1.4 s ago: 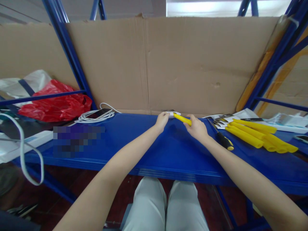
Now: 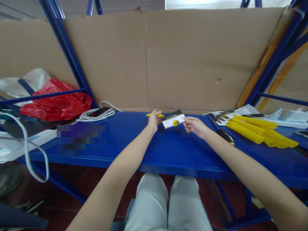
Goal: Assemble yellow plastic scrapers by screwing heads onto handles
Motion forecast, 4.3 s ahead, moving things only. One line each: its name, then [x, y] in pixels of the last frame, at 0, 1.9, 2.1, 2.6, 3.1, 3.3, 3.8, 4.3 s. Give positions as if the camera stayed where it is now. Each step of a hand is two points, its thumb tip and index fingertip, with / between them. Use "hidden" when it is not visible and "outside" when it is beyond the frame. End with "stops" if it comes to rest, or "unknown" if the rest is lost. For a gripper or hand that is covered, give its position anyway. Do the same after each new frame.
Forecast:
yellow plastic scraper: [166, 119] [163, 128] stops
black and white packaging card: [173, 119] [196, 116] stops
left hand: [155, 109]/[162, 111] [166, 122]/[167, 119] [168, 122]/[169, 120] [169, 123]/[170, 120] [170, 123]/[165, 115] [170, 123]/[163, 115] [169, 124]/[166, 116] [169, 124]/[168, 118]
right hand: [181, 117]/[184, 121] [199, 114]/[200, 112] [199, 117]/[199, 114] [194, 119]/[193, 118] [195, 119]/[195, 118] [194, 119]/[194, 118] [194, 119]/[196, 118] [198, 116]/[198, 116]

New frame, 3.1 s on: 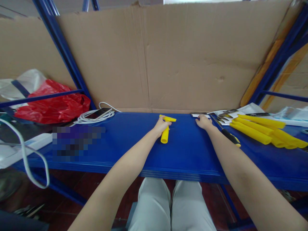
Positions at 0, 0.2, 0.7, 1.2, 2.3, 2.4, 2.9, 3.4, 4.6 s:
black and yellow screwdriver: [229, 136] [229, 136] [229, 136] [229, 136] [227, 136] [229, 137] [228, 134] [231, 134] [209, 124]
left hand: [172, 124]/[166, 115] [172, 124]/[164, 115] [171, 124]/[167, 117] [170, 125]/[169, 119] stops
right hand: [197, 119]/[197, 117] [196, 119]/[196, 117] [196, 119]/[198, 117] [201, 116]/[200, 116] [214, 132]/[224, 136] [216, 133]/[223, 136] [217, 128]/[222, 133] [219, 127]/[225, 132] [209, 127]/[209, 126]

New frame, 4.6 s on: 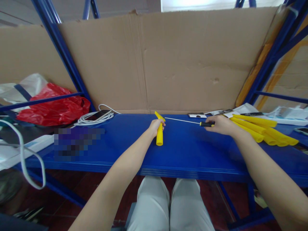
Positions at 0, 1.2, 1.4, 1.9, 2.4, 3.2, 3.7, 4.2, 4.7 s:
right hand: [206, 127]/[205, 126] [205, 127]/[205, 126] [207, 124]/[207, 123] [209, 123]/[209, 120] [210, 124]/[210, 123] [207, 122]/[206, 120] [207, 124]/[208, 120] [207, 124]/[208, 123] [208, 125]/[209, 123]

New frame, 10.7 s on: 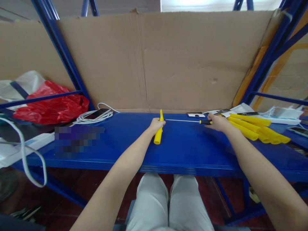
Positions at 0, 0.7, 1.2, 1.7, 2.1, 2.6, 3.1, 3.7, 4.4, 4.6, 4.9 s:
black and yellow screwdriver: [203, 122] [204, 122] [205, 121] [205, 122] [204, 122] [204, 123] [204, 123] [204, 124] [191, 128] stops
right hand: [206, 125]/[207, 121] [207, 124]/[206, 122] [207, 123]/[207, 120] [207, 123]/[208, 118] [208, 124]/[208, 121] [207, 126]/[206, 125] [207, 125]/[206, 124] [207, 126]/[205, 125] [178, 125]/[176, 122] [172, 121]/[171, 119] [171, 119]/[170, 120]

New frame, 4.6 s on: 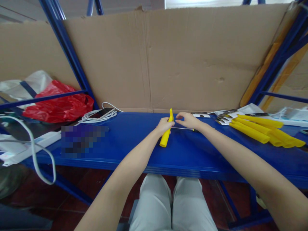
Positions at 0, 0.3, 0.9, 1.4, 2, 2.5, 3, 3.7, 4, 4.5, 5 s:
yellow plastic scraper: [167, 130] [168, 131] [168, 130] [169, 130] [168, 131] [167, 131] [168, 131] [185, 123] [194, 121] [197, 123] [172, 121]
left hand: [173, 125]/[174, 123] [173, 126]/[175, 123] [175, 126]/[175, 124] [174, 126]/[175, 124] [173, 126]/[174, 124] [174, 126]/[174, 124] [175, 125]/[176, 123] [193, 119]/[193, 117] [200, 117]/[202, 116] [203, 118]/[204, 116] [179, 118]/[179, 114]
right hand: [176, 121]/[175, 119] [175, 119]/[174, 120] [179, 118]/[176, 119] [180, 118]/[178, 120] [202, 116]/[200, 116] [211, 121]/[208, 122] [209, 120]/[209, 119] [209, 119]/[209, 118] [211, 119]/[210, 118] [211, 119]/[208, 119] [203, 121]/[197, 121]

